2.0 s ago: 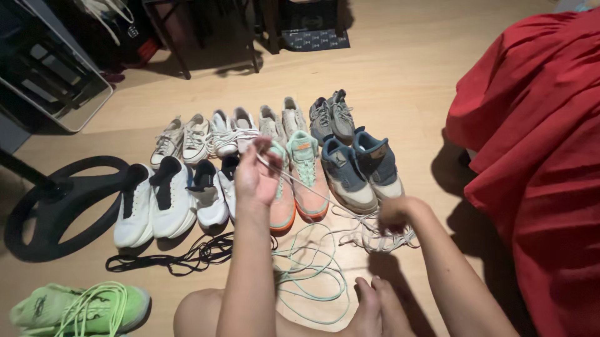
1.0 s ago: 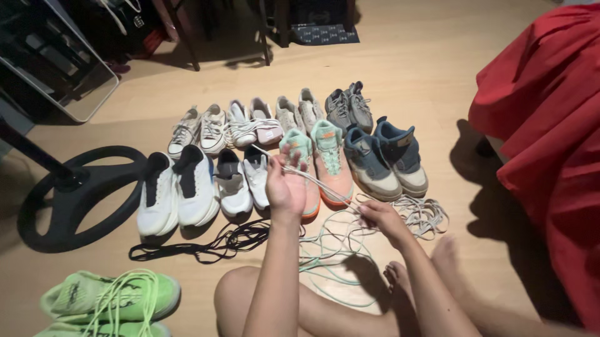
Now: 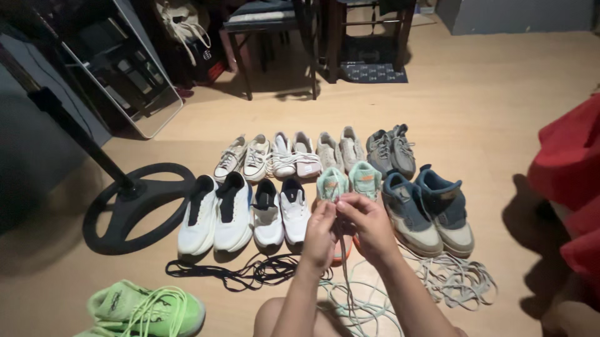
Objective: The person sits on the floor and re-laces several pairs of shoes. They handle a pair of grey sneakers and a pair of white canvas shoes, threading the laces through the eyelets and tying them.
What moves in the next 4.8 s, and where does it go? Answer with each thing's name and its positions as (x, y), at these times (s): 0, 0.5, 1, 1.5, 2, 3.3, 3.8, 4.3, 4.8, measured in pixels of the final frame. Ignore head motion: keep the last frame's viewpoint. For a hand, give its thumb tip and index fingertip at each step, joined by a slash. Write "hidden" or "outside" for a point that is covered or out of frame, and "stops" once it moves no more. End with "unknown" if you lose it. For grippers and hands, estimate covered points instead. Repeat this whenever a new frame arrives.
white shoelace: (343, 253) (347, 263) (344, 223) (355, 200) (409, 156) (339, 155) stops
grey knit sneaker: (380, 152) (380, 152) (380, 152) (380, 152) (380, 152) (380, 152) (380, 152) (379, 149) (403, 129)
grey knit sneaker: (401, 151) (401, 151) (401, 151) (401, 151) (401, 151) (401, 151) (401, 151) (402, 143) (437, 113)
grey shoelace: (379, 147) (379, 147) (379, 147) (379, 147) (379, 147) hidden hidden (381, 142) (404, 113)
left hand: (328, 206)/(340, 205) (319, 171)/(326, 180) (327, 255)/(320, 259) (385, 228)/(383, 231) (359, 216)/(367, 214) (305, 156)/(306, 161) (321, 154)/(315, 146) (390, 191)/(383, 178) (381, 185)/(375, 171)
right hand: (344, 205)/(340, 201) (329, 208)/(343, 184) (368, 181)/(355, 186) (340, 178)/(342, 165) (424, 113)/(429, 102) (374, 152)/(370, 151) (383, 150)/(391, 140) (388, 154)/(391, 151) (420, 138)/(424, 134)

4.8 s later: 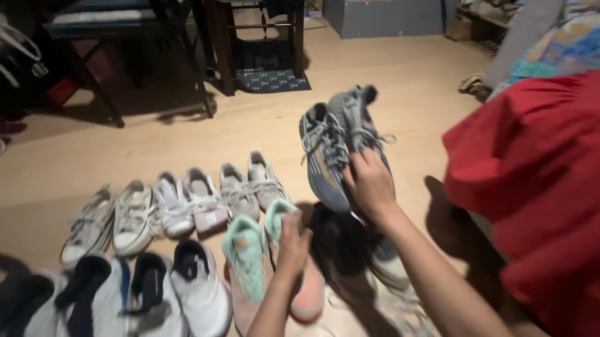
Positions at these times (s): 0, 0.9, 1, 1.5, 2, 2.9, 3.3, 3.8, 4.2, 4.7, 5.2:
grey knit sneaker: (325, 157) outside outside outside outside outside outside outside outside stops
grey knit sneaker: (362, 131) outside outside outside stops
grey shoelace: (324, 139) outside outside outside outside outside outside outside outside outside outside
left hand: (311, 229)/(299, 210) outside outside outside outside outside outside outside outside outside (289, 323)/(290, 319)
right hand: (349, 169)/(353, 162) outside outside outside outside outside outside outside (477, 298)/(474, 300) outside (460, 304)/(452, 308)

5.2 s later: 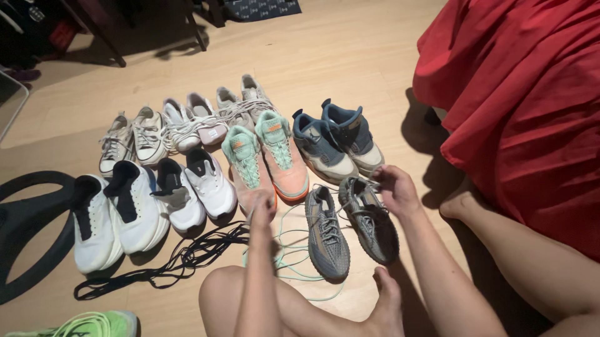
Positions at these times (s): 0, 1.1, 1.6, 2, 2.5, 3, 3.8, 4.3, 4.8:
left hand: (270, 193)/(271, 192) (312, 218)/(311, 217) (317, 221)/(318, 229) (298, 220)/(299, 224) (268, 215)/(271, 222) (316, 215)/(309, 212) (304, 222)/(307, 209) (317, 234)/(322, 219) (321, 214)/(307, 211)
right hand: (384, 166)/(379, 170) (341, 224)/(350, 224) (350, 208)/(348, 211) (372, 200)/(368, 204) (389, 195)/(385, 194) (357, 206)/(362, 199) (346, 220)/(339, 214) (334, 242)/(337, 234) (340, 203)/(341, 203)

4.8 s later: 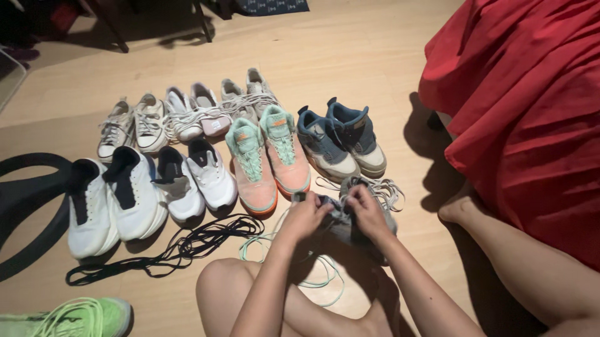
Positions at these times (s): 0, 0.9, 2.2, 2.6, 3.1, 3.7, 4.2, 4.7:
grey knit sneaker: (336, 220) (344, 218) (329, 219) (335, 198) (323, 177) (312, 179) (308, 180) (293, 173)
grey shoelace: (338, 213) (339, 212) (340, 230) (333, 195) (315, 185) (310, 187) (314, 189) (333, 186)
left hand: (329, 208)/(315, 205) (337, 222)/(339, 213) (338, 231)/(338, 213) (349, 224)/(344, 201) (298, 199)/(317, 184) (280, 198)/(291, 181) (306, 202)/(313, 181) (279, 197)/(282, 175)
right hand: (349, 199)/(350, 198) (350, 205)/(339, 193) (348, 208)/(334, 205) (346, 186)/(342, 174) (335, 210)/(339, 205) (342, 194)/(349, 203) (343, 214)/(349, 215) (397, 222)/(401, 218)

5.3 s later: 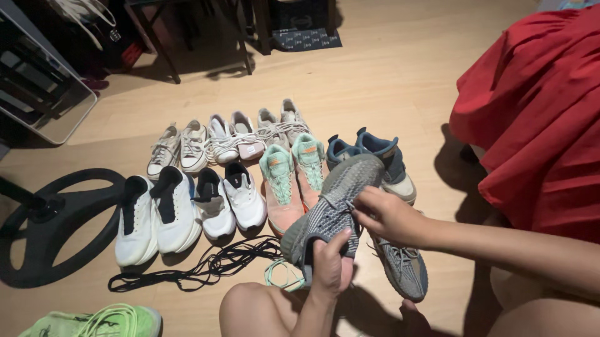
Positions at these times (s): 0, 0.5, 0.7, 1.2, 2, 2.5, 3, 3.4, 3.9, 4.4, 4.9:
grey knit sneaker: (333, 211) (325, 215) (333, 222) (347, 233) (348, 233) (342, 211) (338, 209) (328, 206) (319, 208) (302, 199) (322, 208)
grey shoelace: (337, 206) (339, 208) (349, 216) (373, 205) (361, 221) (340, 199) (336, 204) (334, 215) (330, 213) (342, 222) (329, 204)
left hand: (348, 231)/(346, 215) (342, 236)/(336, 223) (350, 238)/(340, 216) (351, 250)/(342, 227) (353, 248)/(348, 227) (338, 232)/(338, 223) (312, 220)/(322, 201) (305, 220)/(315, 201) (308, 221)/(320, 206) (274, 214)/(284, 197) (324, 226)/(332, 209)
right hand: (356, 217)/(360, 210) (375, 203)/(372, 192) (370, 231)/(357, 198) (396, 152)/(404, 151) (388, 200)/(386, 187) (355, 229)/(358, 218) (365, 235)/(360, 244) (381, 254)/(376, 261) (359, 242)/(361, 232) (441, 265)/(442, 259) (342, 217)/(347, 206)

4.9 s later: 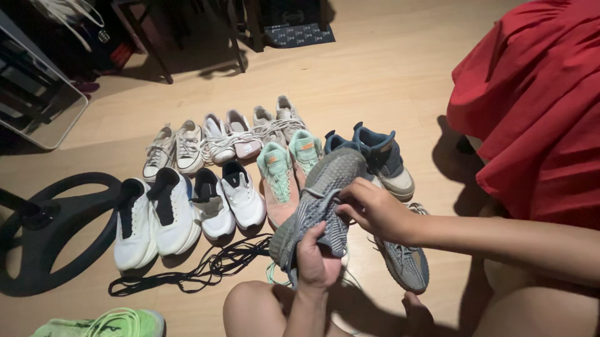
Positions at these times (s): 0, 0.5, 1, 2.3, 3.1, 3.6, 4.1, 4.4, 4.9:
grey knit sneaker: (319, 204) (309, 203) (296, 204) (325, 221) (331, 232) (344, 247) (332, 234) stops
grey knit sneaker: (403, 255) (403, 255) (403, 255) (403, 255) (403, 255) (403, 255) (403, 255) (396, 235) (415, 229)
grey shoelace: (325, 199) (346, 212) (339, 231) (345, 207) (376, 171) (386, 182) (384, 256) (384, 256) hidden
left hand: (321, 222)/(329, 204) (298, 211)/(301, 197) (302, 213)/(306, 207) (342, 234)/(346, 222) (338, 239)/(335, 228) (343, 247)/(335, 239) (362, 224)/(367, 222) (385, 227)/(391, 222) (399, 210)/(388, 207)
right hand: (339, 212)/(343, 201) (393, 238)/(395, 231) (369, 235)/(372, 227) (372, 226)/(361, 201) (386, 179)/(394, 180) (392, 183)/(390, 186) (412, 237)/(409, 237) (405, 228)/(405, 229) (418, 183)/(405, 183)

